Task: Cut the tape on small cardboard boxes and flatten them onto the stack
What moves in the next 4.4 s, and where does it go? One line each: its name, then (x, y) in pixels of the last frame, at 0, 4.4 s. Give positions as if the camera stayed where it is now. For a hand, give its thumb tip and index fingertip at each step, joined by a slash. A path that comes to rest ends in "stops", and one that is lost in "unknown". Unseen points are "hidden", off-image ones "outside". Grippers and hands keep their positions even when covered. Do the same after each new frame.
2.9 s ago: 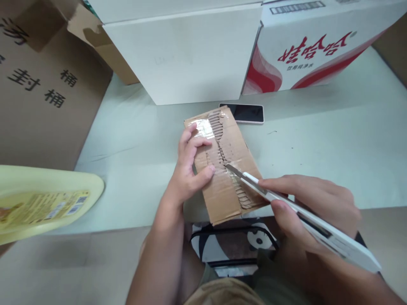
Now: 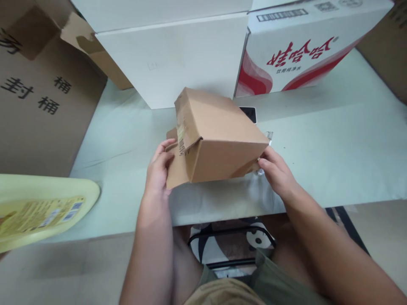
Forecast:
small brown taped cardboard box: (216, 137) (225, 181)
left hand: (174, 152)/(173, 143) (189, 156)/(188, 156)
right hand: (256, 157)/(242, 145) (253, 147)/(258, 153)

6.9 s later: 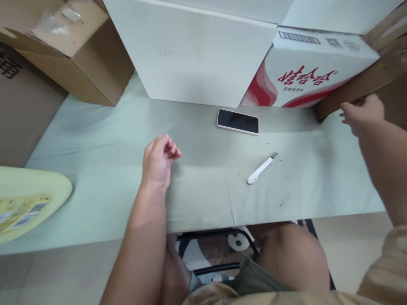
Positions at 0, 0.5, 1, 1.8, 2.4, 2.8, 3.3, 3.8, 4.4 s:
small brown taped cardboard box: (356, 88) (350, 92) (342, 97) stops
small brown cardboard box with torn flaps: (79, 55) (79, 55) (79, 55) (70, 60) (193, 174) (212, 171) (211, 172) (213, 171) (214, 172)
left hand: (168, 135)/(167, 148) (172, 134)/(172, 147) (153, 130)/(156, 147) (79, 141)/(89, 155) (75, 137)/(117, 127) (123, 141)/(164, 140) (174, 144)/(162, 126) (175, 142)/(178, 133) (175, 143)/(186, 141)

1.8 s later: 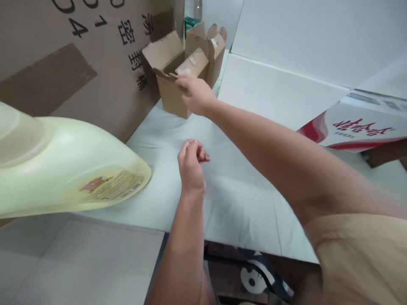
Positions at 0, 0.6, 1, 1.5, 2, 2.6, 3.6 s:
small brown cardboard box with torn flaps: (180, 82) (273, 187) (290, 188) (280, 189) (283, 188) (284, 189) (300, 194)
left hand: (196, 140)/(197, 151) (210, 138)/(221, 136) (256, 149)/(260, 153) (267, 158)/(252, 142) (265, 156)/(264, 150) (260, 157)/(268, 157) (305, 188)/(313, 177)
right hand: (186, 97)/(176, 92) (347, 225)/(353, 234) (338, 216)/(368, 199) (327, 220)/(320, 204) (329, 227)/(320, 207) (323, 232)/(315, 208) (339, 227)/(349, 201)

